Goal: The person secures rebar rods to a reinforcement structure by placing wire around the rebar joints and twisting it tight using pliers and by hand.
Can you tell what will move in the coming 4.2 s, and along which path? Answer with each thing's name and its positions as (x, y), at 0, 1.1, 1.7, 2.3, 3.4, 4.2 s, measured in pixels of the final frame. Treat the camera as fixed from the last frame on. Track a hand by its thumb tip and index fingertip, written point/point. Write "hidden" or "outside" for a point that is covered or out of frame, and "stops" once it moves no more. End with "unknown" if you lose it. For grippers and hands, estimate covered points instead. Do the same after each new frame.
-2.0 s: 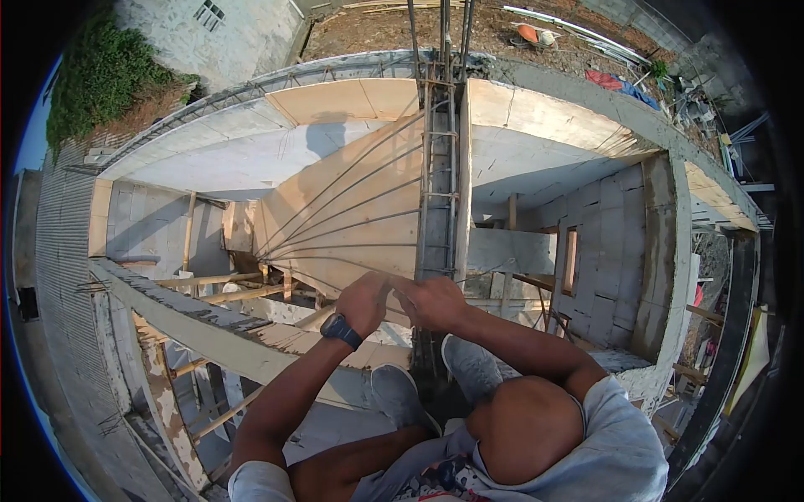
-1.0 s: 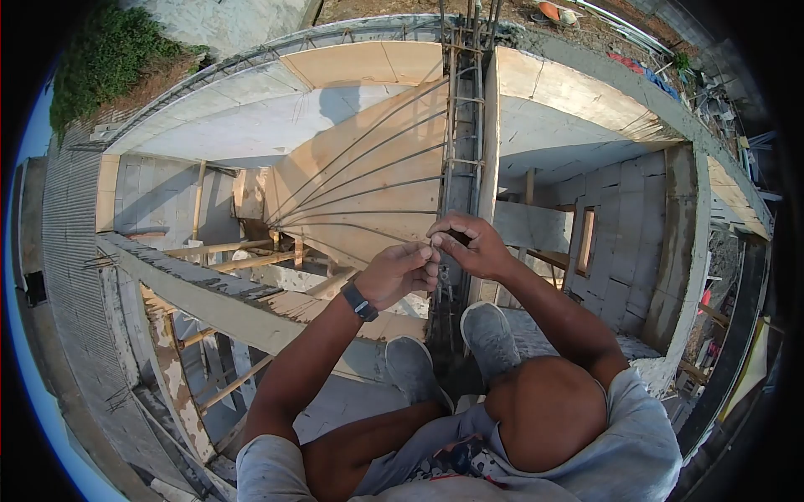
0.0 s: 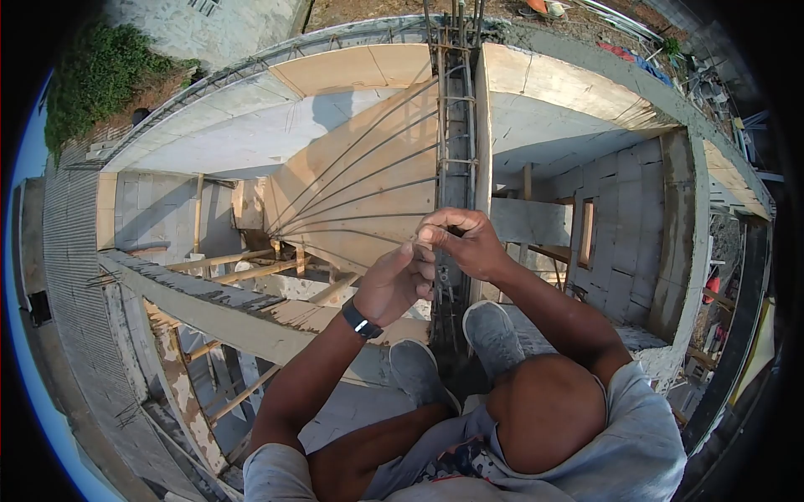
short thin tie wire: (418, 238) (425, 239) (421, 241) (432, 238) (563, 251) (517, 241)
dark metal pliers: (454, 231) (462, 234) (456, 244) hidden (566, 274) (522, 261)
left hand: (402, 245)/(423, 257) (410, 249)/(425, 251) (408, 249)/(422, 256) (409, 241)/(423, 238) (554, 239)/(558, 238) (511, 238)/(514, 235)
right hand: (426, 232)/(422, 235) (441, 240)/(433, 235) (434, 245)/(430, 237) (442, 237)/(432, 238) (564, 277)/(569, 265) (522, 262)/(522, 245)

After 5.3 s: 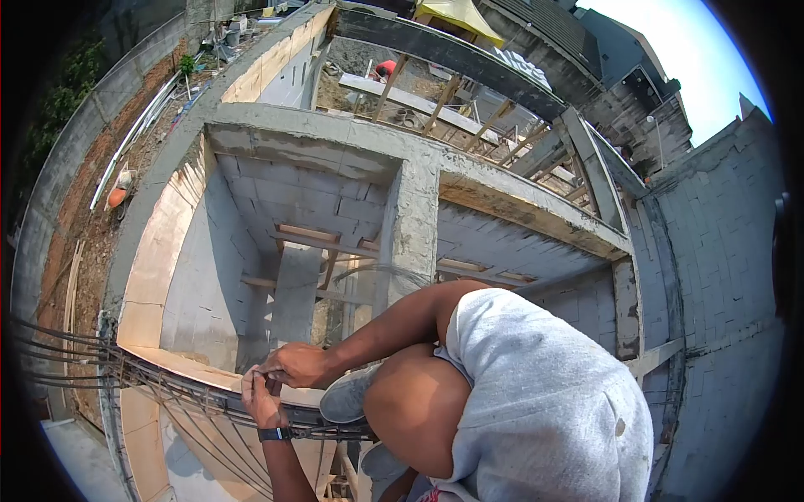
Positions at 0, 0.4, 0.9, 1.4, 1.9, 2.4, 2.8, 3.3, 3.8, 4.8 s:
short thin tie wire: (261, 371) (263, 367) (257, 387) (258, 389) (263, 399) (281, 357) (289, 329) (282, 354) (275, 353) (255, 410)
dark metal pliers: hidden hidden (269, 388) (271, 385) (275, 393) (290, 358) (303, 333) (292, 360) (288, 360) (270, 392)
left hand: (256, 372)/(256, 366) (258, 369)/(258, 364) (253, 392)/(253, 386) (249, 389)/(250, 385) (246, 400)/(247, 396) (264, 368)/(264, 362) (269, 336)/(270, 328) (260, 356)/(261, 350) (262, 357)/(259, 351) (253, 428)/(250, 425)
right hand: (278, 377)/(264, 372) (280, 374)/(267, 370) (275, 392)/(258, 389) (279, 387)/(261, 384) (280, 395)/(277, 389) (298, 359)/(298, 355) (308, 335)/(309, 332) (295, 360)/(296, 355) (293, 361)/(291, 356) (267, 400)/(266, 396)

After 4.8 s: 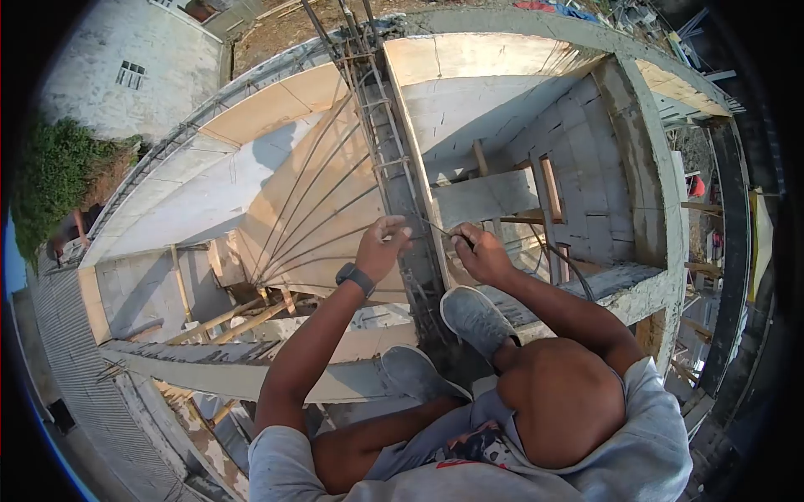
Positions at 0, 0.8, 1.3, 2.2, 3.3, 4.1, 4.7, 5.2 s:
short thin tie wire: (435, 228) (416, 225) (417, 235) (406, 224) (408, 221) (406, 225) stops
dark metal pliers: (466, 240) (413, 204) (411, 221) (399, 215) (411, 222) (411, 228) (412, 237) (413, 237)
left hand: (407, 230)/(403, 223) (410, 237)/(413, 234) (428, 232)/(421, 237) (399, 219)/(412, 216) (390, 222)/(418, 214) (365, 210)/(373, 215) (367, 174)/(380, 171) (363, 171)/(381, 167)
right hand: (458, 240)/(457, 235) (423, 208)/(420, 203) (416, 201)/(416, 198) (406, 201)/(408, 195) (408, 218)/(413, 208) (404, 219)/(410, 219) (407, 229)/(414, 224) (409, 229)/(414, 228)

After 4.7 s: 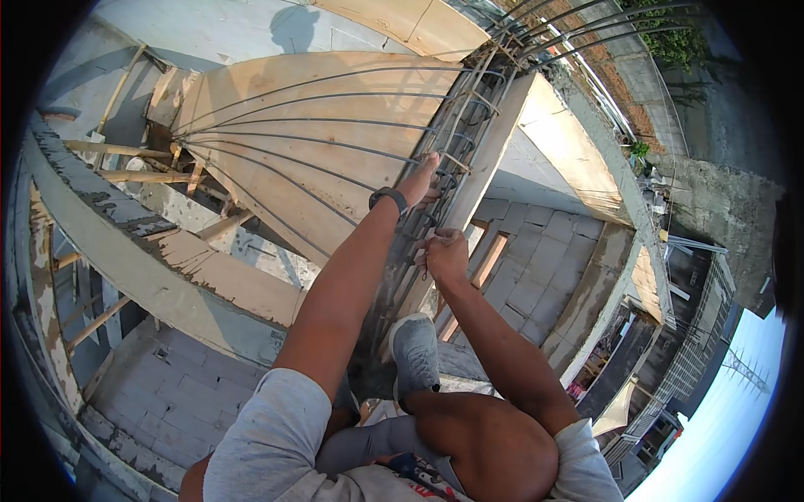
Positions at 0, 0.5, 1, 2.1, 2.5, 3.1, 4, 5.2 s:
short thin tie wire: (427, 235) (425, 234) (430, 227) (429, 224) (430, 219) (431, 218) (427, 227) (439, 232)
dark metal pliers: (427, 245) (425, 244) (430, 238) (430, 233) (427, 228) (429, 228) (424, 240) (439, 241)
left hand: (438, 155)/(432, 156) (438, 149)/(437, 154) (438, 148)/(439, 155) (437, 193)/(427, 215) (440, 208)/(418, 215) (436, 211)/(424, 217) (442, 193)/(421, 219) (422, 222)/(431, 214)
right hand: (432, 235)/(436, 234) (430, 236)/(432, 237) (434, 233)/(435, 235) (435, 234)/(445, 227) (426, 235)/(431, 230) (430, 234)/(439, 225) (427, 239)/(427, 236) (435, 244)/(430, 251)

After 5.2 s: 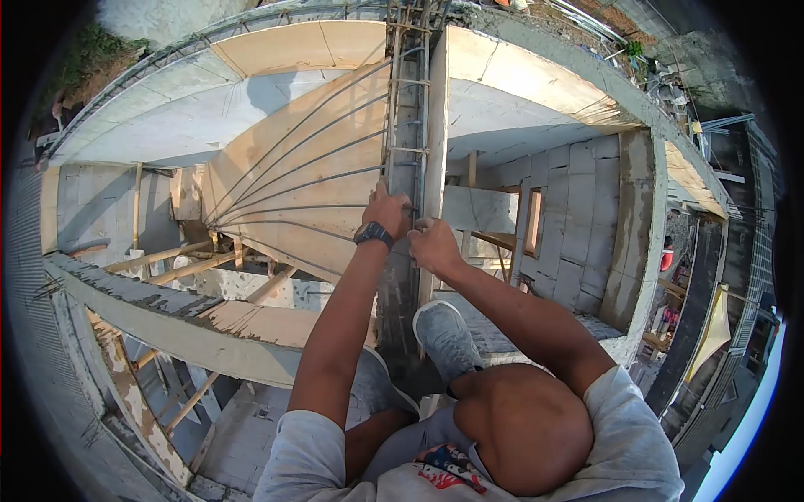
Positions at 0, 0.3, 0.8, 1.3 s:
dark metal pliers: (417, 228) (421, 224) (421, 227) (401, 234)
left hand: (403, 217)/(409, 206) (405, 203)/(403, 192) (416, 198)/(403, 207) (413, 203)/(408, 178)
right hand: (413, 233)/(413, 241) (415, 228)/(415, 231) (413, 230)/(409, 230) (396, 237)/(393, 236)

